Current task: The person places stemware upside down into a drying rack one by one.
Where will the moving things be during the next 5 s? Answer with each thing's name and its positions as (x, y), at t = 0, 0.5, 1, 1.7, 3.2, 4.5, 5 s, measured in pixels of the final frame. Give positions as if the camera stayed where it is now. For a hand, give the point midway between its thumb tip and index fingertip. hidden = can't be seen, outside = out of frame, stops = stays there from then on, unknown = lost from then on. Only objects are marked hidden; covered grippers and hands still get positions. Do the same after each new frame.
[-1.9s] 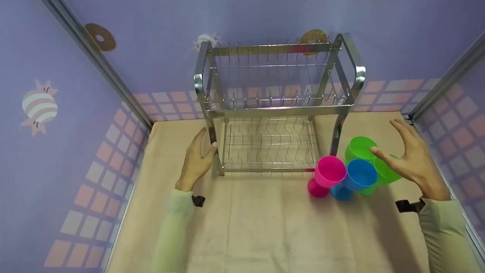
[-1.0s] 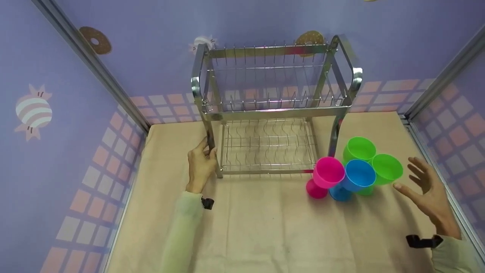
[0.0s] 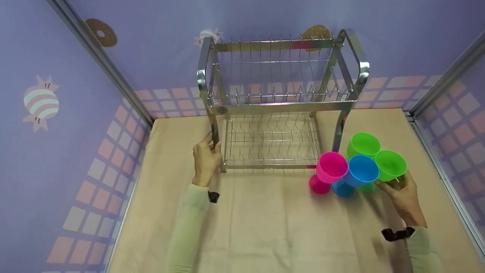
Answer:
green plastic goblet: (385, 169) (387, 169) (392, 168) (412, 161) (361, 153) (317, 158) (302, 160)
left hand: (218, 136) (218, 137) (218, 138) (215, 136) (247, 146) (277, 154) (279, 156)
right hand: (380, 169) (381, 168) (388, 168) (408, 162) (353, 154) (306, 159) (291, 161)

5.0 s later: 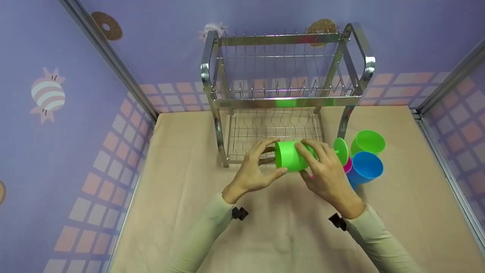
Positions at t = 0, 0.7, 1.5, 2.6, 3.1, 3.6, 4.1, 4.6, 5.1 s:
green plastic goblet: (305, 155) (297, 151) (297, 146) (309, 144) (327, 134) (345, 105) (348, 54) (337, 35) (335, 37)
left hand: (281, 151) (273, 147) (271, 144) (268, 143) (240, 136) (218, 128) stops
right hand: (294, 156) (296, 160) (300, 153) (308, 140) (325, 130) (341, 102) (343, 57) (334, 34) (332, 32)

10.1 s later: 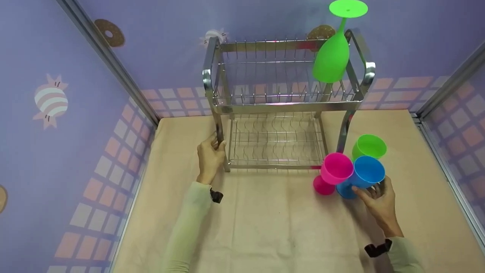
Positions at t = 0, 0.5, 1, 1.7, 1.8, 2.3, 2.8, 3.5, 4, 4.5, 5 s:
blue plastic goblet: (363, 176) (363, 176) (369, 178) (384, 175) (386, 174) (369, 167) (350, 159) (329, 162) (320, 164) (318, 165) (315, 164)
left hand: (221, 134) (221, 134) (221, 134) (215, 136) (215, 137) (232, 145) (251, 152) (274, 159) (285, 161) stops
right hand: (361, 176) (358, 173) (364, 175) (383, 177) (384, 176) (367, 166) (343, 160) (320, 163) (311, 166) stops

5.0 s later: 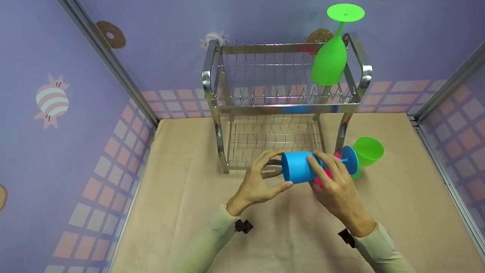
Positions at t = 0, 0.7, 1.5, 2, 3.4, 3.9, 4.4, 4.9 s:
blue plastic goblet: (312, 165) (306, 159) (312, 162) (314, 161) (314, 127) (316, 77) (307, 45) (298, 42)
left hand: (286, 164) (277, 161) (283, 164) (286, 163) (220, 150) (217, 145) (220, 138) (222, 141)
right hand: (305, 168) (316, 170) (311, 162) (313, 158) (313, 125) (311, 76) (304, 42) (296, 36)

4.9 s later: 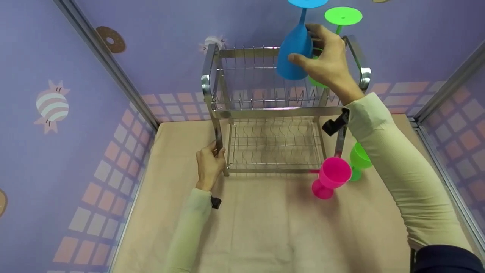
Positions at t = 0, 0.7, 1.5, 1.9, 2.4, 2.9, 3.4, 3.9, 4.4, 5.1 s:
blue plastic goblet: (296, 46) (293, 53) (294, 55) stops
right hand: (294, 39) (290, 48) (291, 50) (294, 50) (297, 54) (318, 65) (348, 112) (359, 152) (348, 175) (331, 175)

